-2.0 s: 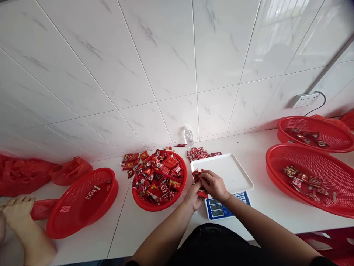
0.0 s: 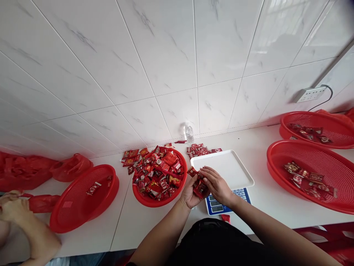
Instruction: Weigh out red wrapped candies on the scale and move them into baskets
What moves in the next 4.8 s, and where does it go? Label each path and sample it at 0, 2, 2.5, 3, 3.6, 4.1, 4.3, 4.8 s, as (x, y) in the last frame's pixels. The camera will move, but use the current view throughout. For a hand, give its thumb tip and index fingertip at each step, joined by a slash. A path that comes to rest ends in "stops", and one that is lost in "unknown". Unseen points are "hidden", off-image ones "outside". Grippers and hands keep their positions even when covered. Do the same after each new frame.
bunch of red wrapped candies: (199, 184) (93, 203) (87, 205) stops
red candy packet: (225, 218) (227, 228) (225, 227) (217, 201) (209, 175) stops
handful of red wrapped candies: hidden hidden hidden hidden hidden (167, 187) (161, 185) (199, 178)
left hand: (199, 175)/(202, 174) (81, 205)/(85, 199) (114, 186)/(116, 184) (177, 191)/(167, 179) (175, 195)/(169, 180) (173, 192)/(172, 185) (165, 192)/(167, 185) (202, 182)/(204, 175)
right hand: (205, 179)/(198, 170) (227, 241)/(223, 230) (226, 231)/(226, 232) (220, 202)/(220, 204) (215, 210)/(212, 205) (220, 209)/(216, 206) (219, 205)/(216, 203) (219, 200)/(216, 196)

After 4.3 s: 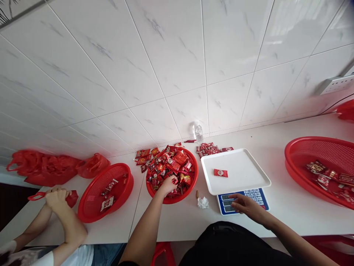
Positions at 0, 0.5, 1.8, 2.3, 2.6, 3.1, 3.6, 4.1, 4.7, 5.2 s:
handful of red wrapped candies: (174, 182) (215, 170) stops
handful of red candy packets: hidden hidden hidden hidden hidden (171, 180) (186, 172) (214, 169) (203, 177) (199, 182)
left hand: (178, 189)/(178, 182) (214, 180)/(215, 173) (185, 191)/(179, 182) unknown
right hand: (233, 203)/(229, 201) (233, 198)/(229, 195) (230, 195)/(227, 187) (228, 195)/(223, 188) (231, 198)/(226, 192) (231, 198)/(226, 193) (230, 195)/(225, 190) (226, 186)/(223, 174) (224, 187)/(219, 179) (226, 162)/(223, 156)

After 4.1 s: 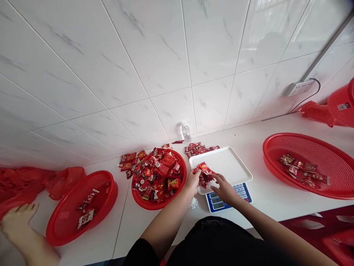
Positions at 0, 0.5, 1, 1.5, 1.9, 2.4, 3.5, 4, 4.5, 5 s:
handful of red wrapped candies: (206, 178) (206, 178) (206, 178) (206, 178) (206, 178) (202, 173) (206, 173) (202, 173) (222, 163) (290, 162)
handful of red candy packets: (202, 170) (191, 179) (187, 185) (186, 200) (180, 190) (129, 163) (191, 193) (186, 198) (189, 197) (199, 191)
left hand: (202, 169)/(201, 169) (194, 175)/(193, 175) (190, 181)/(189, 180) (183, 192)/(189, 194) (177, 177)/(179, 175) (141, 168)/(143, 167) (186, 184)/(193, 186) (182, 191)/(187, 191) (186, 190)/(190, 191) (195, 184)/(199, 186)
right hand: (213, 186)/(210, 175) (212, 187)/(207, 180) (213, 162)/(210, 156) (208, 169)/(204, 163) (194, 195)/(189, 175) (207, 179)/(203, 169) (194, 205)/(190, 182) (199, 178)/(198, 172) (223, 153)/(221, 155) (307, 155)/(298, 153)

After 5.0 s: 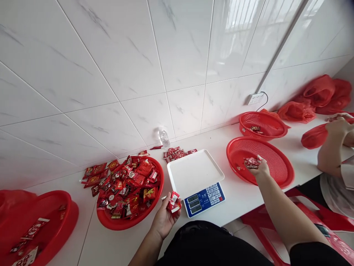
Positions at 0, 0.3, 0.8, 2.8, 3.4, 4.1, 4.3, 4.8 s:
handful of red candy packets: (174, 202) (179, 200) (184, 183) (180, 185) stops
few red wrapped candies: hidden hidden hidden (147, 200) (143, 201) (191, 191) (196, 183) (194, 183)
left hand: (172, 194)/(176, 196) (181, 192)/(181, 191) (187, 195)/(181, 178) (157, 203)/(155, 195) (148, 201)/(148, 196) (183, 188)/(185, 188) (182, 193)/(180, 189) (181, 194)/(179, 185)
right hand: (263, 155)/(258, 154) (266, 160)/(264, 161) (204, 178)/(204, 171) (197, 196)/(194, 192) (190, 201)/(185, 192) (195, 184)/(194, 186) (201, 181)/(200, 181) (195, 195)/(190, 191)

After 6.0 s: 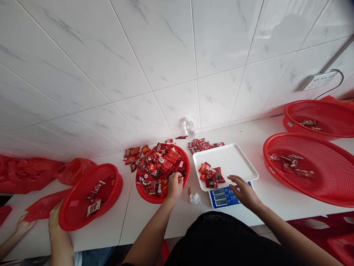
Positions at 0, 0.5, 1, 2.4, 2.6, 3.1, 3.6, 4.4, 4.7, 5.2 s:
handful of red candy packets: (207, 174) (207, 174) (207, 174) (207, 174) (204, 172) (201, 172) (202, 173) (201, 170) (200, 170) (200, 167)
left hand: (182, 179)/(183, 177) (178, 188)/(175, 183) unknown
right hand: (230, 185)/(226, 178) (225, 188)/(219, 182) (228, 191)/(222, 187) (212, 185)/(208, 173) (211, 183)/(207, 170) (198, 175)/(199, 164) (203, 164)/(201, 165) (197, 175)/(198, 165) (199, 174)/(199, 167) (202, 163)/(204, 162)

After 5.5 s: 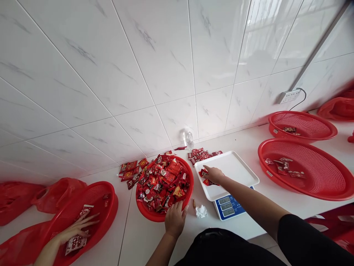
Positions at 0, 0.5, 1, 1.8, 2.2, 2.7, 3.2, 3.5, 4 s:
handful of red candy packets: (206, 176) (208, 177) (216, 181) (220, 180) (216, 178) (215, 178) (213, 173) (224, 166) (220, 187)
right hand: (204, 176)/(204, 167) (206, 176)/(208, 175) (207, 185)/(208, 183) (218, 180)/(220, 180) (215, 179)/(215, 174) (209, 183)/(209, 173) (211, 174)/(211, 171) (219, 161)/(219, 160) (222, 194)/(216, 185)

